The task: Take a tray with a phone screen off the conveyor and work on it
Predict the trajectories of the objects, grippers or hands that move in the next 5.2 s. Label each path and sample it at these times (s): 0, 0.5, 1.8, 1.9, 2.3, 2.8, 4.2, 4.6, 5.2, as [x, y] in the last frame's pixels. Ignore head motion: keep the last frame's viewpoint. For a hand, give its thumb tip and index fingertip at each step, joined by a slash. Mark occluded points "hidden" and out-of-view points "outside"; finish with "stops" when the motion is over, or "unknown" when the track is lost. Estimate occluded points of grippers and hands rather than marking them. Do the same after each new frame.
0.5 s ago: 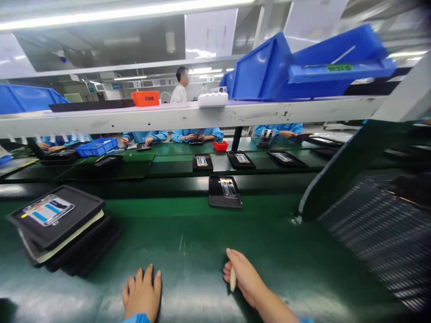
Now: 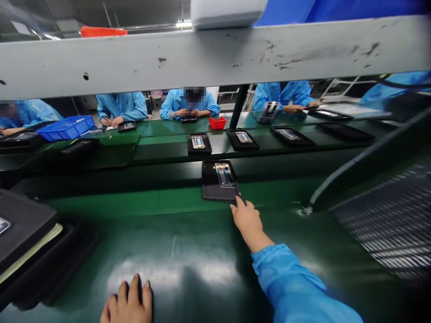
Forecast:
black tray with phone screen: [220, 180] [214, 181] outside outside outside outside outside outside outside
right hand: [233, 206]/[236, 198] [221, 195]/[224, 193] outside outside outside/[189, 306] [202, 305]/[200, 292] outside outside/[247, 316] outside

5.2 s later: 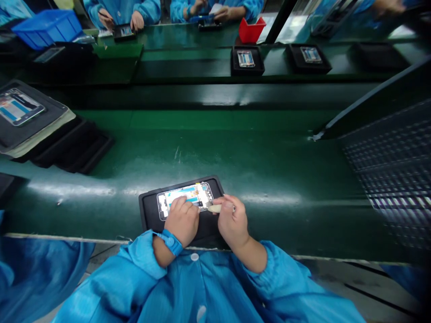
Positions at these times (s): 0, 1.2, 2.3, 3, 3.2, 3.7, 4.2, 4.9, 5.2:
cream pointed hand tool: [217, 208] [213, 206] [212, 195] [206, 189] [206, 189] [198, 189] [203, 185] [224, 184] [233, 189]
left hand: [198, 210]/[199, 211] [197, 210]/[199, 212] [194, 193]/[193, 194] [193, 196]/[196, 192] [193, 196]/[196, 192] [192, 197]/[195, 190] [192, 192]/[193, 188] [143, 189]/[134, 182] [154, 190]/[149, 186]
right hand: [224, 204]/[224, 196] [208, 196]/[205, 200] [220, 180]/[216, 180] [211, 182]/[211, 177] [211, 182]/[210, 177] [193, 181]/[191, 183] [210, 172]/[209, 171] [238, 166]/[231, 169] [249, 172]/[241, 177]

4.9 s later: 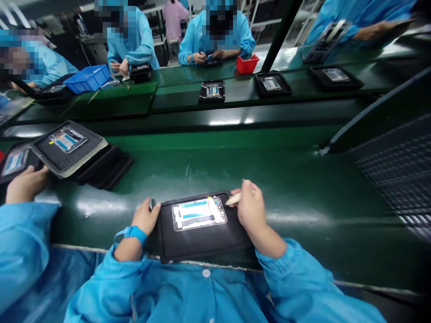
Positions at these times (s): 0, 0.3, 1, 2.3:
cream pointed hand tool: [234, 199] [244, 204] hidden hidden
left hand: [158, 203]/[151, 197] [168, 204]/[164, 200] [180, 210]/[176, 202] [172, 208]/[169, 209]
right hand: [245, 181]/[240, 184] [257, 188]/[251, 192] [212, 208]/[215, 200] [237, 207]/[235, 204]

